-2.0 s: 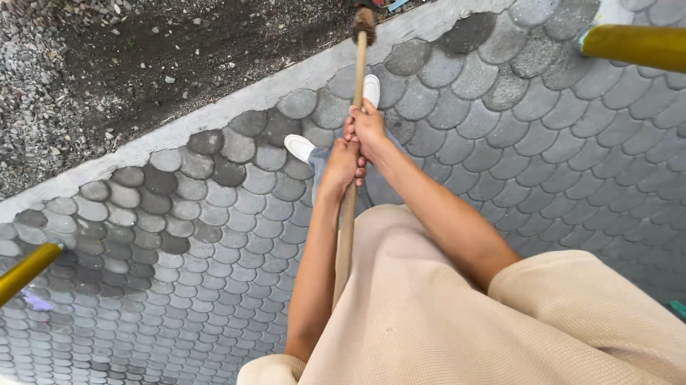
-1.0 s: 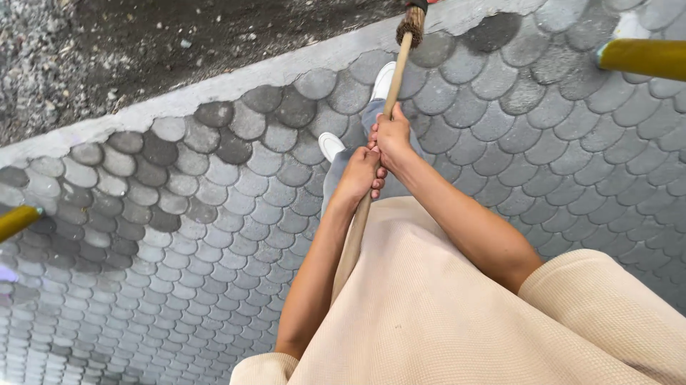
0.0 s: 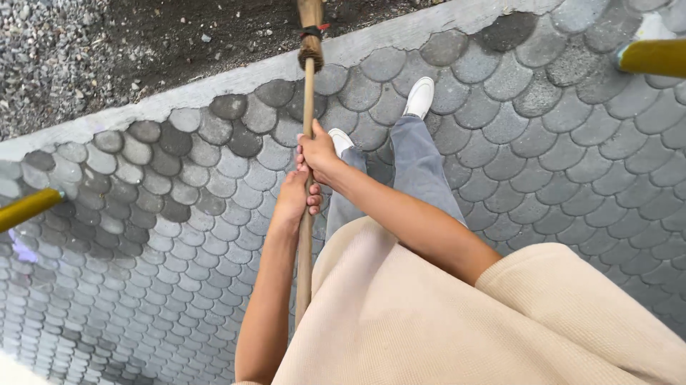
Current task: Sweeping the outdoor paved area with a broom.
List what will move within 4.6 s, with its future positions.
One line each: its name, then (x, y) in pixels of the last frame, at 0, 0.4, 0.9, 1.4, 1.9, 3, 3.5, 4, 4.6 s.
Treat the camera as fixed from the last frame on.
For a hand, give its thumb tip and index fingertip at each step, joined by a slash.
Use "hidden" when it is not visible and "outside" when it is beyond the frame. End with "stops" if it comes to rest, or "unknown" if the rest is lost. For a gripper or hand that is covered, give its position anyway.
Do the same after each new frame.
wooden-handled stick broom: (308, 134) (462, 110) (415, 69) (401, 18) outside outside (432, 18) outside (357, 16)
left hand: (304, 166)/(308, 171) (456, 136)/(459, 143) (413, 93)/(421, 104) (394, 42)/(400, 56) (431, 11)/(433, 23) outside/(328, 7) (418, 37)/(420, 49) (368, 5)/(376, 21) (355, 32)/(363, 44)
right hand: (301, 135)/(315, 120) (453, 109)/(468, 102) (407, 71)/(414, 58) (395, 20)/(406, 10) (436, 2)/outside outside (429, 21)/(449, 17) outside (354, 7)/outside

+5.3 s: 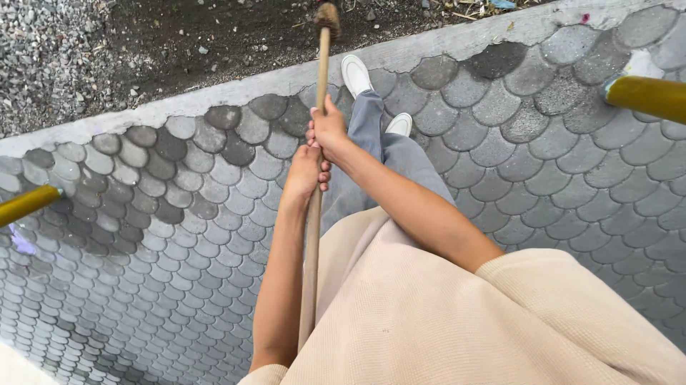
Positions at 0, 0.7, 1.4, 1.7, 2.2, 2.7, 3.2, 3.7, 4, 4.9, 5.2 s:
wooden-handled stick broom: (319, 118) (430, 154) (385, 162) (434, 160) (393, 149) (360, 151) (365, 167) (393, 148) (258, 128) (365, 63) (457, 80)
left hand: (315, 144)/(320, 148) (422, 158)/(421, 163) (377, 189)/(380, 194) (422, 186)/(424, 186) (385, 175)/(388, 180) (351, 180)/(357, 182) (360, 198)/(364, 201) (386, 189)/(388, 188) (261, 158)/(267, 161) (353, 89)/(359, 98) (452, 107)/(453, 116)
right hand: (317, 108)/(331, 96) (432, 119)/(432, 130) (372, 160)/(377, 165) (429, 148)/(432, 156) (385, 144)/(386, 153) (353, 141)/(353, 146) (357, 165)/(357, 175) (380, 147)/(392, 157) (253, 127)/(254, 129) (362, 56)/(360, 58) (444, 82)/(441, 86)

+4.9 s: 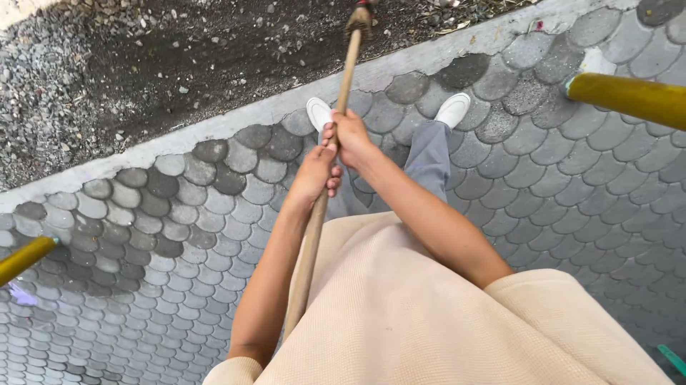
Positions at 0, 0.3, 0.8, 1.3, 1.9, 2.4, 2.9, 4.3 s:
wooden-handled stick broom: (339, 120) (422, 120) (554, 104) (549, 127) (454, 164) (600, 136) (560, 134) (538, 110)
left hand: (330, 147)/(336, 151) (420, 147)/(422, 154) (554, 135)/(551, 139) (552, 152)/(553, 156) (469, 201)/(466, 198) (606, 169)/(604, 172) (576, 166)/(572, 168) (564, 132)/(564, 138)
right hand: (335, 111)/(333, 112) (411, 121)/(409, 124) (540, 99)/(533, 102) (534, 123)/(531, 125) (436, 164)/(434, 166) (584, 137)/(579, 137) (543, 139)/(536, 138) (517, 109)/(515, 99)

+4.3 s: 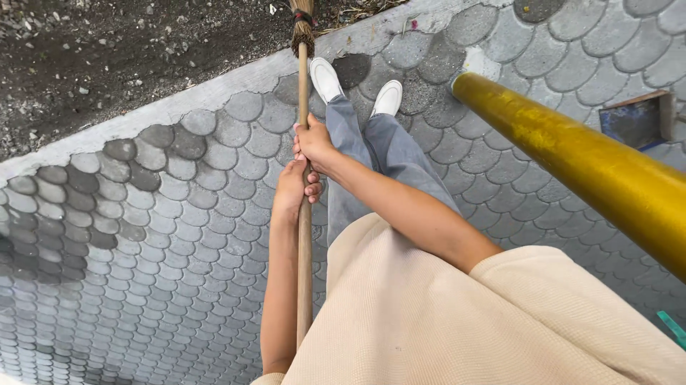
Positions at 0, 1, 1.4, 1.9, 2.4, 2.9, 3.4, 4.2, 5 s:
wooden-handled stick broom: (303, 128) (354, 89) (255, 84) (319, 66) (258, 53) (265, 29) outside (390, 3) (315, 146)
left hand: (300, 155)/(306, 160) (341, 113)/(349, 119) (239, 113)/(252, 119) (299, 94)/(311, 98) (246, 73)/(257, 79) (244, 57)/(260, 64) (357, 16)/(364, 27) (383, 38)/(388, 42) (315, 177)/(312, 177)
right hand: (299, 125)/(309, 114) (356, 84)/(367, 76) (257, 79)/(271, 68) (322, 64)/(335, 53) (257, 47)/(255, 46) (264, 28)/(274, 18) outside outside/(382, 3) (299, 138)/(307, 143)

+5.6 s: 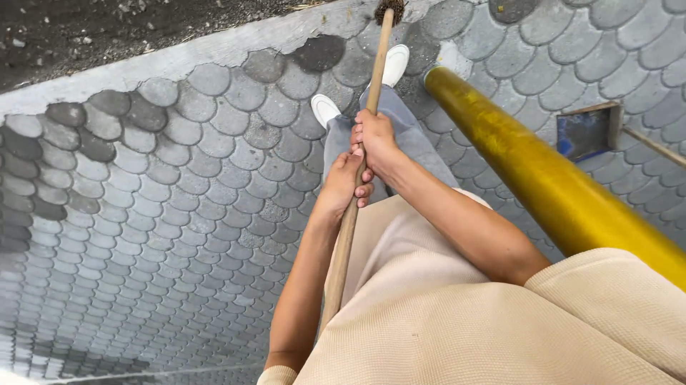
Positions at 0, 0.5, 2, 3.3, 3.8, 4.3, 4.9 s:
wooden-handled stick broom: (370, 115) (395, 97) (314, 172) (310, 152) (391, 149) (306, 172) (304, 154)
left hand: (359, 149)/(363, 155) (387, 125)/(394, 136) (310, 201)/(319, 204) (315, 199)/(313, 190) (385, 193)/(386, 186) (314, 216)/(312, 208) (311, 200)/(312, 193)
right hand: (358, 115)/(363, 120) (383, 99)/(387, 100) (307, 173)/(309, 175) (298, 152)/(300, 153) (382, 148)/(384, 145) (299, 176)/(303, 162) (296, 154)/(295, 148)

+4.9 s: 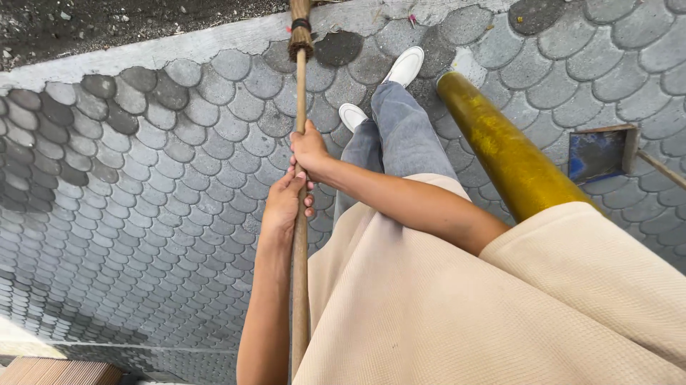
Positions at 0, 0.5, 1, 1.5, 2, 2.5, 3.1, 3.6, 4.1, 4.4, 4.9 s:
wooden-handled stick broom: (301, 133) (362, 107) (308, 103) (237, 72) (332, 26) outside outside (366, 36) (443, 57) (488, 24) outside
left hand: (301, 175)/(304, 170) (349, 150)/(355, 147) (295, 137)/(301, 138) (219, 113)/(229, 106) (314, 64)/(319, 59) (360, 2)/(363, 7) (337, 40)/(342, 46) (347, 72)/(354, 71) (431, 90)/(427, 90) (476, 60)/(471, 62) (355, 6)/(343, 21)
right hand: (295, 134)/(295, 128) (355, 109)/(362, 99) (303, 102)/(306, 94) (236, 71)/(255, 53) (328, 28)/(346, 13) outside outside (366, 24)/(390, 12) (433, 59)/(448, 52) (474, 25)/(491, 13) outside

